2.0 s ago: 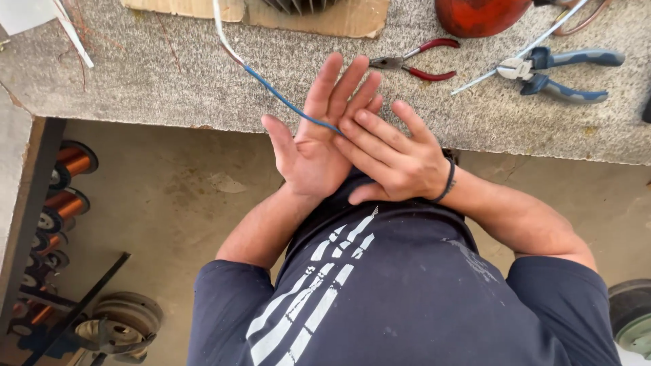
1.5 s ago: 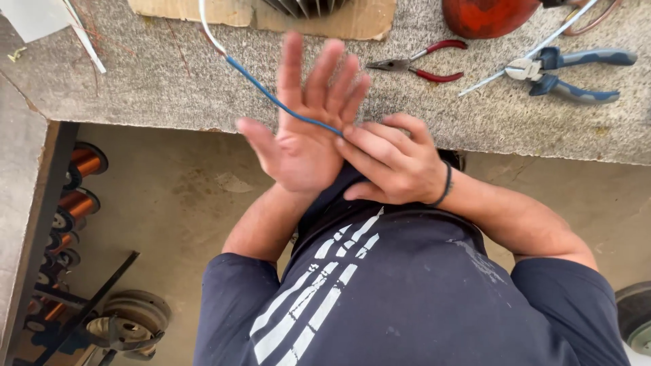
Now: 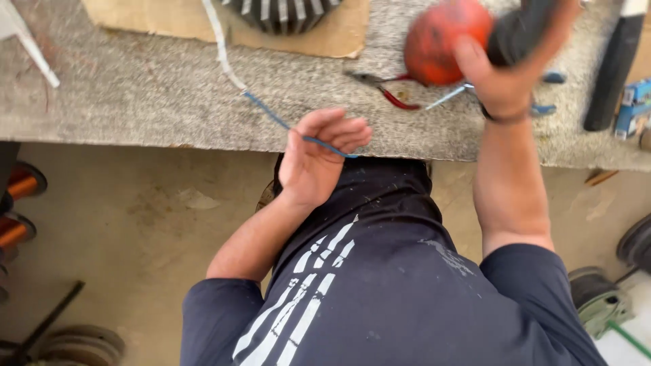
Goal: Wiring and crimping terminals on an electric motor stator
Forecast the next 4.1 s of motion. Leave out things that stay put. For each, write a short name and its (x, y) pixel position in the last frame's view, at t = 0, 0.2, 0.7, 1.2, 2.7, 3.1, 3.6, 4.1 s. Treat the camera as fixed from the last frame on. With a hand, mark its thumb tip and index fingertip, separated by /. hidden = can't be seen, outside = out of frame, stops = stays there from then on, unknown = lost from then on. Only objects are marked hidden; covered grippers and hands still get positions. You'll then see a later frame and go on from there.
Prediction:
blue stator lead wire: (295, 132) (293, 124) (294, 126) (299, 128) (313, 126) (280, 123) (287, 101) (300, 107)
red oil can: (458, 43) (444, 189) (438, 203) (436, 199) (459, 14) stops
left hand: (293, 132)/(341, 114) (289, 122)/(342, 103) (279, 122)/(345, 106) (289, 123)/(344, 113) (359, 173)/(392, 140) (308, 122)/(288, 65) (303, 116)/(337, 66) (257, 176)/(299, 48)
right hand: (464, 38)/outside (447, 227)/(443, 182) (422, 226)/(412, 198) (414, 216)/(405, 193) (447, 10)/outside (390, 145)/(394, 121) (334, 136)/(336, 146) (348, 106)/(338, 121)

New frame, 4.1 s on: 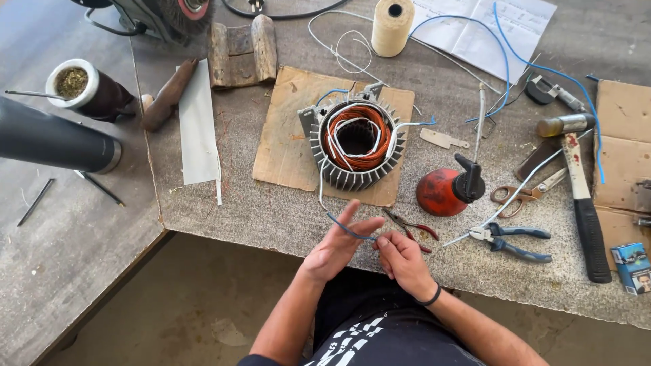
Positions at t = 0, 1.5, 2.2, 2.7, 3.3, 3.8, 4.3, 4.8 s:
blue stator lead wire: (351, 233) (343, 248) (333, 227) (343, 249) (348, 245) (352, 257) hidden hidden
left hand: (322, 265)/(355, 200) (327, 230)/(341, 186) (390, 285)/(405, 239) (391, 306)/(396, 299) (358, 329)/(377, 294) (364, 321)/(374, 330) (466, 318)/(451, 315) outside
right hand: (382, 239)/(375, 248) (361, 268)/(361, 262) (383, 255)/(388, 254) (329, 251)/(326, 251) (335, 239)/(334, 242) (334, 235)/(325, 236) (453, 296)/(438, 272) outside

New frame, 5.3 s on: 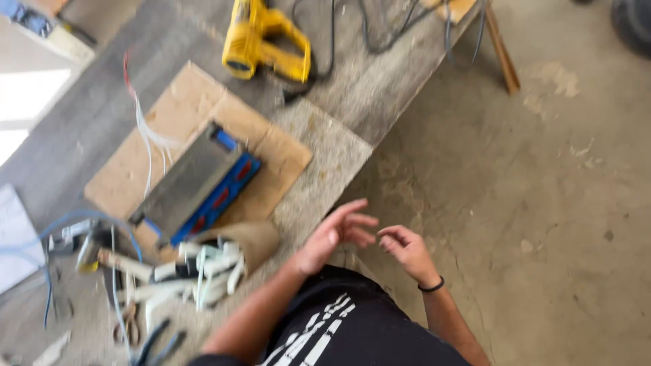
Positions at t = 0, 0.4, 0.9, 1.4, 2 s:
left hand: (329, 237)/(363, 200) (376, 156)/(382, 142) (442, 122)/(421, 105) (515, 216)/(464, 207) outside
right hand: (383, 239)/(381, 231) (398, 65)/(392, 65) outside outside outside

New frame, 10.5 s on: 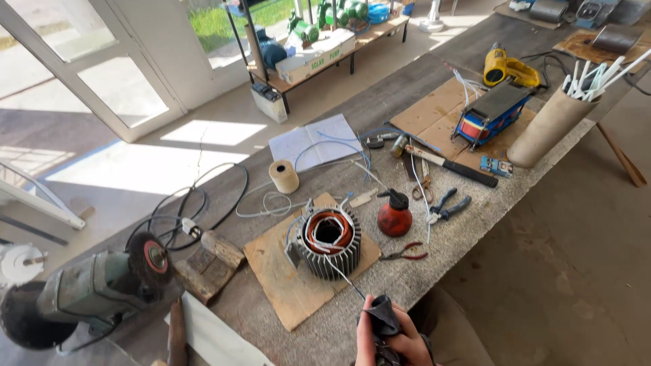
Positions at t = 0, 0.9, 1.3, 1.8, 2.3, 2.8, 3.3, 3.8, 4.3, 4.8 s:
dark printed rag: (384, 327) outside outside outside stops
white insulating sleeve: (422, 195) (422, 195) (422, 195) (422, 195) (427, 200) (445, 255) outside outside outside (443, 355)
left hand: (368, 314)/(372, 297) outside outside outside outside outside outside outside (366, 363)/outside (361, 343)/(363, 349)
right hand: (385, 344)/(379, 317) outside/(447, 340) (460, 357)/(449, 357) (439, 341)/(433, 331) (424, 234)/(419, 233) (475, 267)/(472, 275) outside outside outside (432, 353)/(419, 344)

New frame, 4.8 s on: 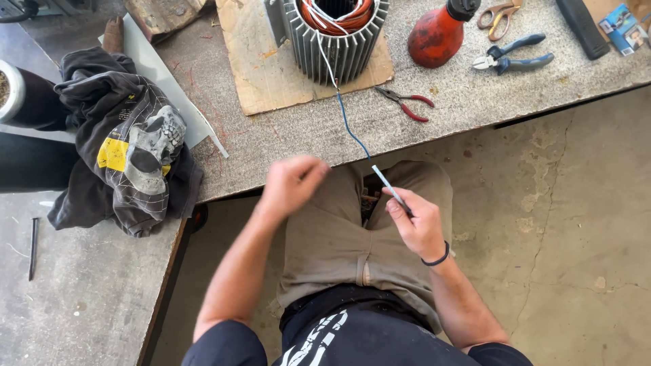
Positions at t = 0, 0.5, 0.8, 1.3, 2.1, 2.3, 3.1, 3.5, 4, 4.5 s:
blue stator lead wire: (350, 131) (350, 131) (350, 131) (350, 131) (347, 136) (368, 119) outside outside outside outside
white insulating sleeve: (407, 208) (468, 51) (460, 19) outside (347, 33) (359, 24) outside outside outside outside
left hand: (324, 163)/(323, 169) (268, 109)/(271, 126) (270, 116)/(270, 130) (283, 114)/(275, 123) (275, 94)/(280, 86) (305, 50)/(321, 37) outside/(333, 3) outside (344, 7)/outside (346, 5)/outside
right hand: (393, 202)/(384, 190) (428, 96)/(432, 91) (418, 105)/(428, 91) (420, 97)/(429, 88) (341, 131)/(351, 114) (360, 117)/(362, 109) outside outside outside outside

